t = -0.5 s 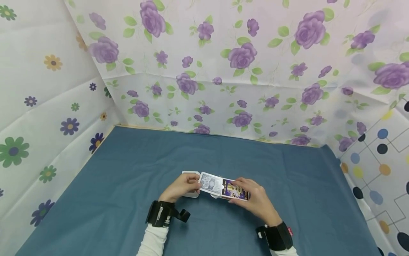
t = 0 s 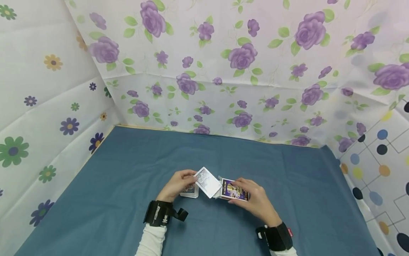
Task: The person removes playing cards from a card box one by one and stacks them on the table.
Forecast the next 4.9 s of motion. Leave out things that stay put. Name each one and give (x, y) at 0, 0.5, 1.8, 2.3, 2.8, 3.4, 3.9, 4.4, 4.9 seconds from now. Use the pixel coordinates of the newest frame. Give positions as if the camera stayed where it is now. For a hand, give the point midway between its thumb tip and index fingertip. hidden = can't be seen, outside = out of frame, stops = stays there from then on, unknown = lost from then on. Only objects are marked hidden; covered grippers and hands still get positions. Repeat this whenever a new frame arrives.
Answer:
blue-backed playing card: (208, 182) (190, 179) (187, 183) stops
blue-backed playing card: hidden hidden hidden hidden hidden hidden (218, 187) (211, 183) (204, 178)
left hand: (196, 175) (183, 169) (179, 171) (212, 179) (216, 188) (218, 191) (215, 189) (200, 182) (193, 174)

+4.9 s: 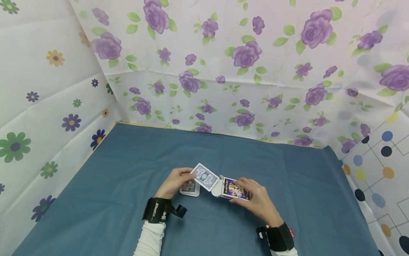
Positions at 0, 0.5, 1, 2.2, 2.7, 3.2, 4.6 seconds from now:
blue-backed playing card: (205, 177) (191, 180) (188, 181) stops
left hand: (194, 172) (184, 169) (180, 169) (183, 171) (182, 171) (211, 178) (214, 187)

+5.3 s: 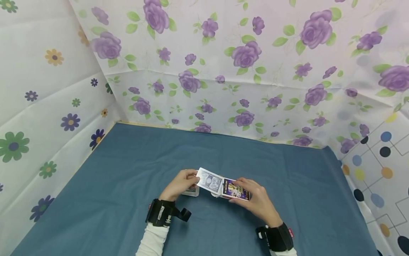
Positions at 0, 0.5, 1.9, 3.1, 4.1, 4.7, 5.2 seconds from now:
blue-backed playing card: (210, 181) (202, 178) (188, 182) stops
left hand: (198, 175) (191, 171) (180, 168) (185, 167) (217, 185) (218, 185) (218, 189)

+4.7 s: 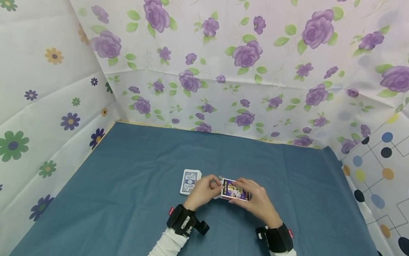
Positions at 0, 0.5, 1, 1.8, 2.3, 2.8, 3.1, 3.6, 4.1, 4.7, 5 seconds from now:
blue-backed playing card: hidden hidden (219, 187) (210, 182) (197, 173) (188, 180) (189, 182) stops
left hand: (219, 186) (218, 189) (215, 188) (199, 175) (187, 168) (180, 170) (182, 169) (182, 169) (185, 169) (184, 165) (203, 172)

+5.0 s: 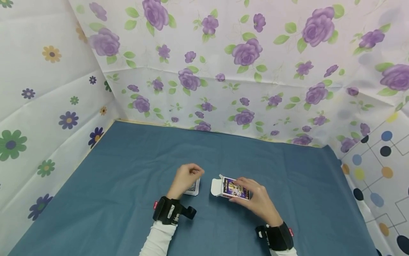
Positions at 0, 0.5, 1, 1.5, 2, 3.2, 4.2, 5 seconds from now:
blue-backed playing card: hidden hidden (220, 187) (213, 183) (205, 178) (185, 175) (190, 179) (190, 177)
left hand: (202, 171) (218, 188) (217, 190) (205, 184) (196, 175) (179, 165) (184, 171) (215, 185)

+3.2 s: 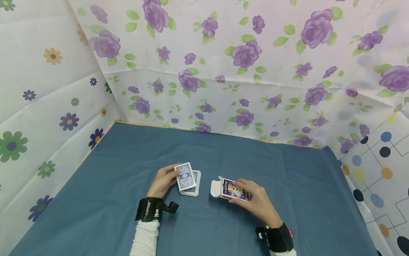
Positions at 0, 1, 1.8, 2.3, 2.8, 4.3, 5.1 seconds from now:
blue-backed playing card: hidden hidden hidden hidden (216, 184) (186, 179) (188, 179)
left hand: (179, 166) (184, 172) (215, 185) (216, 192) (212, 186) (178, 167) (182, 167)

